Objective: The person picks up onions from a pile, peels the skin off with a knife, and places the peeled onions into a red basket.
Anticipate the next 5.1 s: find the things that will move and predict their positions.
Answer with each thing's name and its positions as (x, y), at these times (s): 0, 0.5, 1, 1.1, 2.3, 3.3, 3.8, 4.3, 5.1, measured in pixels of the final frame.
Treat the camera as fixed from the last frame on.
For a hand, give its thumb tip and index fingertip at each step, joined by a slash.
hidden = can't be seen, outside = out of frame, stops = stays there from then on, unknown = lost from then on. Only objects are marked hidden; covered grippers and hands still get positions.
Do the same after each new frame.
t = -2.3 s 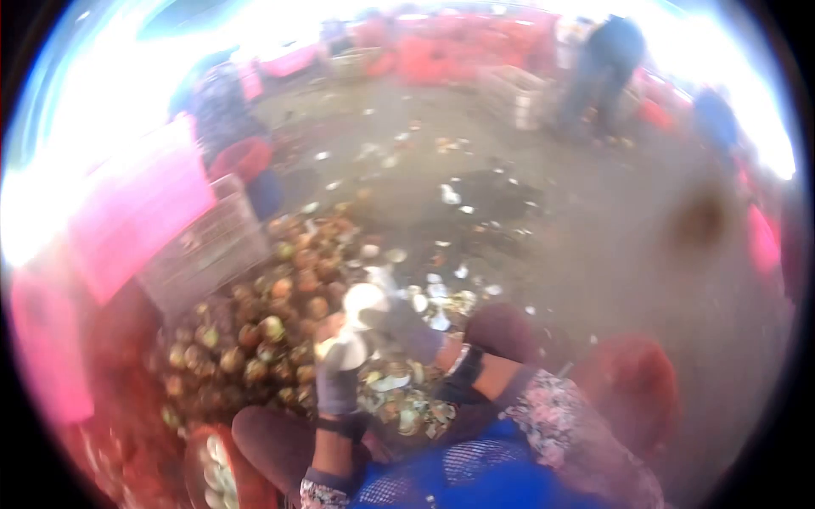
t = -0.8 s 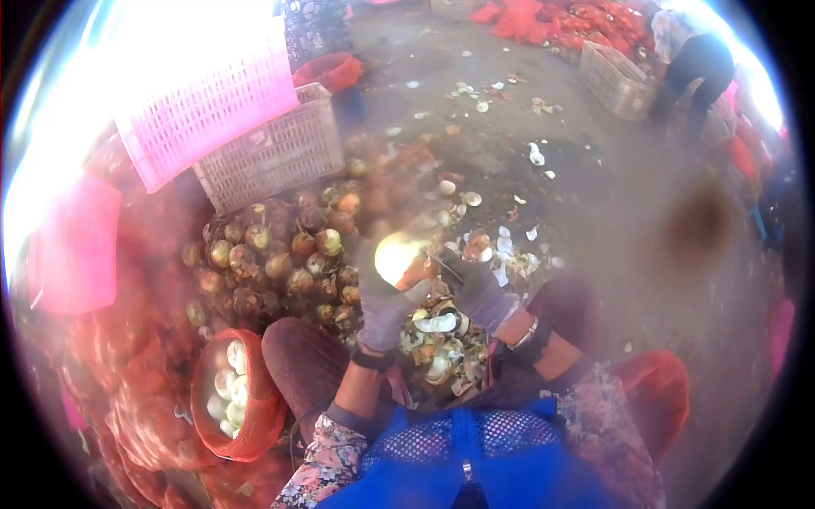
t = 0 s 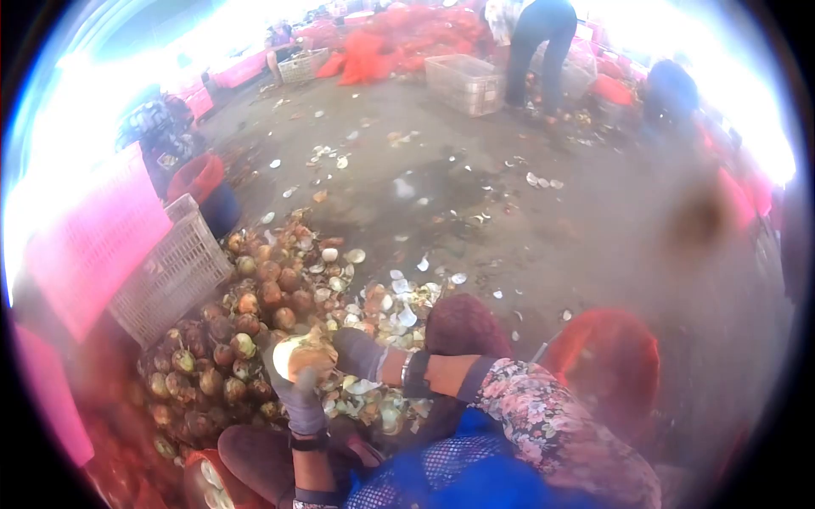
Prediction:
pale partly peeled onion: (303, 359) (298, 371) (318, 350) (324, 353) (314, 358) (301, 354) (312, 360) (305, 357) (312, 354)
small peeling knife: hidden hidden hidden hidden (332, 310) (336, 288) (328, 303) (319, 317) hidden
left hand: (307, 366)/(290, 340) (268, 371)/(293, 344) (327, 366)/(318, 340) (341, 368)/(324, 342) (329, 365)/(295, 341) (322, 354)/(288, 343) (329, 370)/(301, 345) (320, 362)/(288, 343) (329, 367)/(295, 340)
right hand: (331, 358)/(328, 348) (339, 366)/(321, 353) (325, 345)/(328, 329) (326, 331)/(329, 317) (338, 342)/(317, 314) (331, 315)/(329, 294) (335, 344)/(309, 326) (320, 339)/(320, 345) (315, 332)/(312, 327)

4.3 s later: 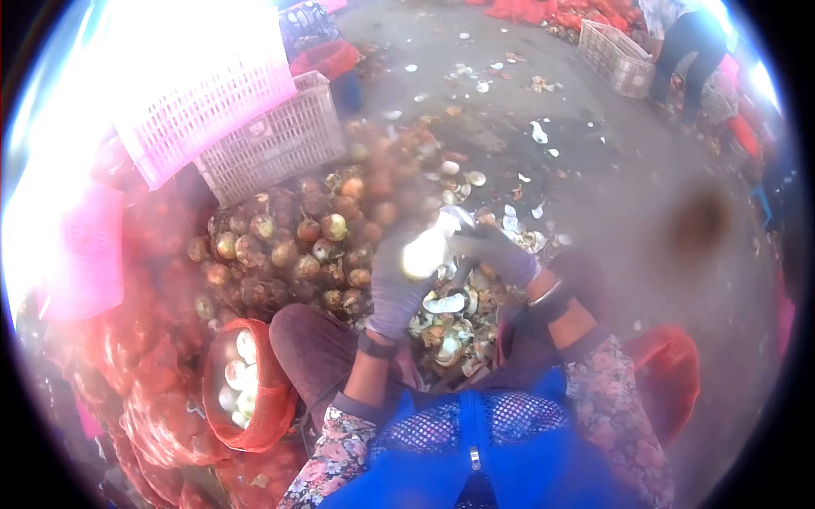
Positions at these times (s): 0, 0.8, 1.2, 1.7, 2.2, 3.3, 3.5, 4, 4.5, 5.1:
pale partly peeled onion: (424, 255) (435, 253) (386, 241) (407, 250) (402, 246) (396, 244) (400, 246) (430, 257) (500, 222) hidden
small peeling knife: (460, 218) hidden hidden hidden (453, 214) (430, 245) (425, 251) hidden hidden hidden
left hand: (436, 265)/(413, 234) (447, 274)/(425, 232) (401, 254)/(378, 226) (437, 258)/(394, 241) (425, 255)/(384, 239) (399, 252)/(395, 228) (404, 257)/(399, 230) (448, 276)/(418, 235) (517, 253)/(486, 196) (355, 209)/(353, 207)
right hand: (454, 240)/(446, 247) (452, 231)/(447, 226) (503, 175)/(498, 183) (438, 253)/(428, 224) (436, 238)/(433, 219) (454, 233)/(445, 207) (439, 248)/(427, 216) (448, 240)/(448, 220) (469, 247)/(462, 236) (483, 252)/(476, 239)

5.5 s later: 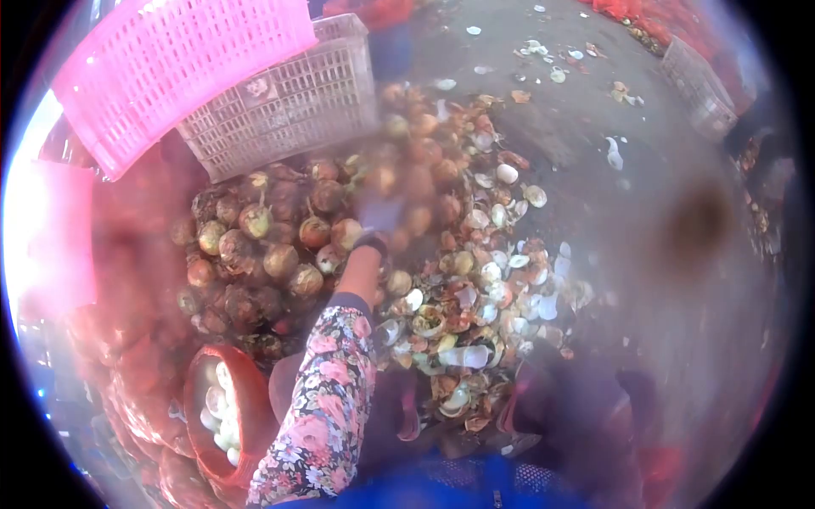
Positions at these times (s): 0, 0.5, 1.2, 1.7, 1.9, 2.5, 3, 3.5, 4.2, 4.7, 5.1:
small peeling knife: hidden hidden (604, 309) (583, 411) (538, 423) (505, 374) hidden hidden (606, 397) hidden hidden
large orange-brown onion: (382, 174) (374, 162) (526, 284) (501, 386) (461, 382) (460, 371) (456, 371) (438, 377) (452, 367) (546, 306) (546, 306)
left hand: (398, 198)/(377, 177) (386, 191)/(384, 159) (564, 325)/(568, 259) (546, 483)/(537, 374) (511, 466)/(475, 376) (502, 451)/(473, 386) (471, 451)/(486, 379) (431, 475)/(490, 380) (439, 445)/(522, 413) (461, 297)/(446, 277) (362, 240)/(354, 219)
right hand: (540, 380)/(542, 355) (546, 371)/(545, 338) (584, 339)/(587, 290) (574, 447)/(569, 370) (524, 437)/(527, 397) (496, 378)/(491, 341) (496, 374)/(491, 350) (511, 441)/(493, 394) (560, 428)/(539, 412) (550, 383)/(559, 356) (552, 372)/(558, 351)

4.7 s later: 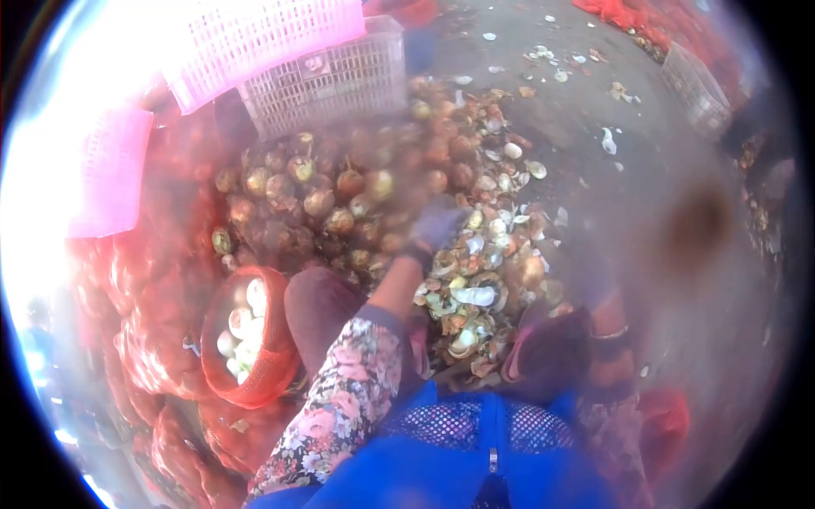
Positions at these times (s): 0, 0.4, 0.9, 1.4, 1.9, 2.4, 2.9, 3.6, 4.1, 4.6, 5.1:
small peeling knife: hidden hidden hidden (598, 209) (527, 244) (519, 247) (504, 255) (520, 260) (534, 265) (582, 221) (555, 226)
yellowish mottled onion: (379, 186) (384, 178) (394, 181) (559, 206) (487, 226) (484, 225) (485, 243) (511, 274) (490, 282) (500, 258) (471, 237)
left hand: (471, 218)/(460, 207) (391, 186)/(385, 170) (399, 191)/(388, 172) (538, 227)/(540, 152) (502, 247)/(490, 197) (503, 252)/(485, 195) (499, 259)/(493, 232) (500, 257)/(530, 228) (464, 259)/(523, 244) (473, 238)/(502, 229) (455, 246)/(478, 204)
right hand: (542, 243)/(547, 233) (545, 253)/(549, 241) (527, 247)/(531, 238) (602, 205)/(558, 204) (527, 253)/(523, 213) (519, 264)/(521, 209) (517, 265)/(504, 214) (497, 258)/(487, 227) (519, 306)/(520, 241) (552, 233)/(544, 208) (602, 206)/(577, 202)

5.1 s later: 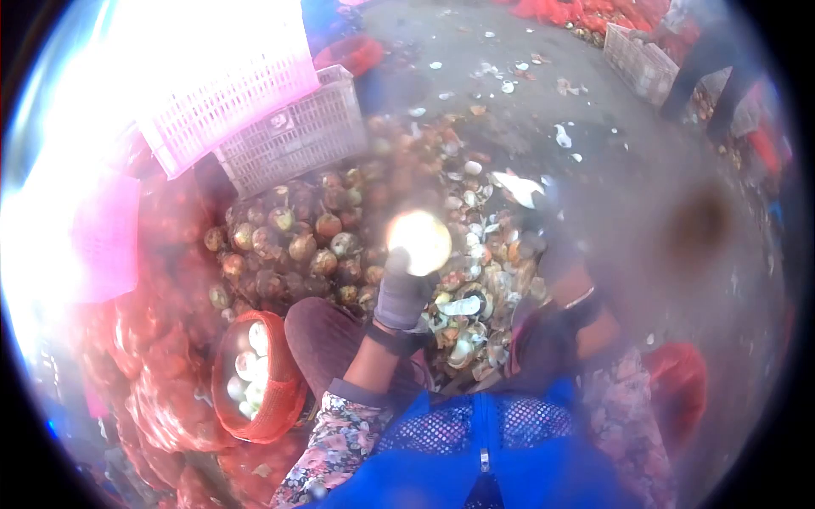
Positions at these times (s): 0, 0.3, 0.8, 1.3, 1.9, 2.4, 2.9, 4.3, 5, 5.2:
small peeling knife: (494, 218) (478, 224) (471, 252) hidden hidden hidden (549, 189) hidden (508, 210) (483, 241)
yellowish mottled onion: (419, 242) (448, 245) (441, 250) (459, 262) (454, 274) (466, 263) (453, 252) stops
left hand: (401, 248)/(424, 214) (434, 257)/(447, 227) (460, 262)/(431, 224) (466, 272)/(444, 234) (425, 268)/(468, 237) (470, 274)/(464, 249) (472, 269)/(455, 234) (469, 271)/(448, 236) (466, 269)/(446, 229) (463, 267)/(449, 235)
right hand: (537, 190)/(518, 194) (479, 231)/(454, 234) (477, 261)/(461, 237) (459, 253)/(454, 222) (473, 263)/(450, 236) (472, 258)/(466, 242) (524, 210)/(531, 172) (465, 250)/(462, 246) (488, 223)/(491, 227) (477, 249)/(481, 245)

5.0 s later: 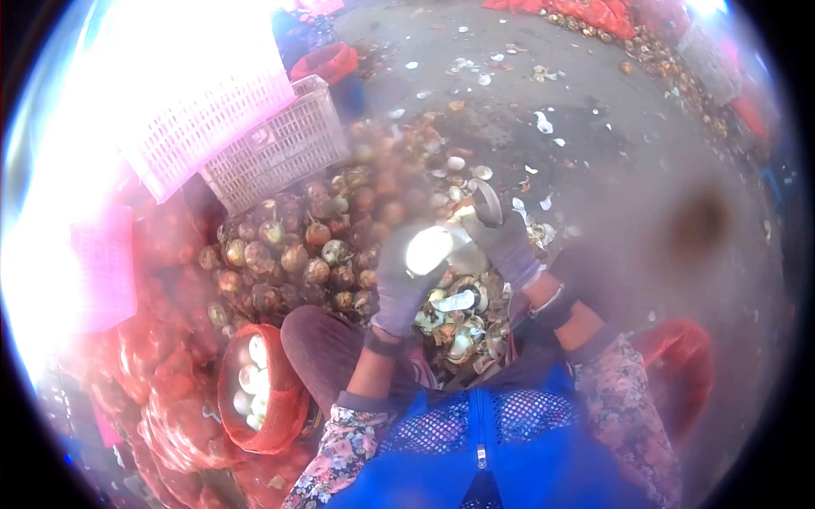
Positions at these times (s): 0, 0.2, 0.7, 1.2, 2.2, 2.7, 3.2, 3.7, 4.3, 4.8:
small peeling knife: (486, 202) (462, 236) hidden hidden hidden hidden hidden hidden hidden hidden
yellowish mottled onion: (429, 249) (433, 252) (389, 238) (717, 388) hidden hidden hidden hidden hidden hidden
greenish-brown onion: hidden hidden hidden hidden hidden (368, 209) (425, 186) (439, 252) hidden hidden
left hand: (448, 265)/(424, 228) (446, 263)/(428, 233) (383, 260)/(384, 243) (613, 278)/(617, 217) (383, 231)/(354, 218) (374, 202)/(373, 202) (399, 183)/(425, 162) (431, 241)/(443, 228) (473, 310)/(474, 298) (368, 293)/(358, 310)
right hand: (467, 218)/(471, 221) (457, 245)/(460, 240) (474, 252)/(476, 248) (481, 253)/(464, 236) (477, 262)/(465, 244) (478, 229)/(466, 209) (502, 228)/(497, 218) (507, 219)/(509, 210) (488, 225)/(476, 205) (484, 229)/(477, 217)

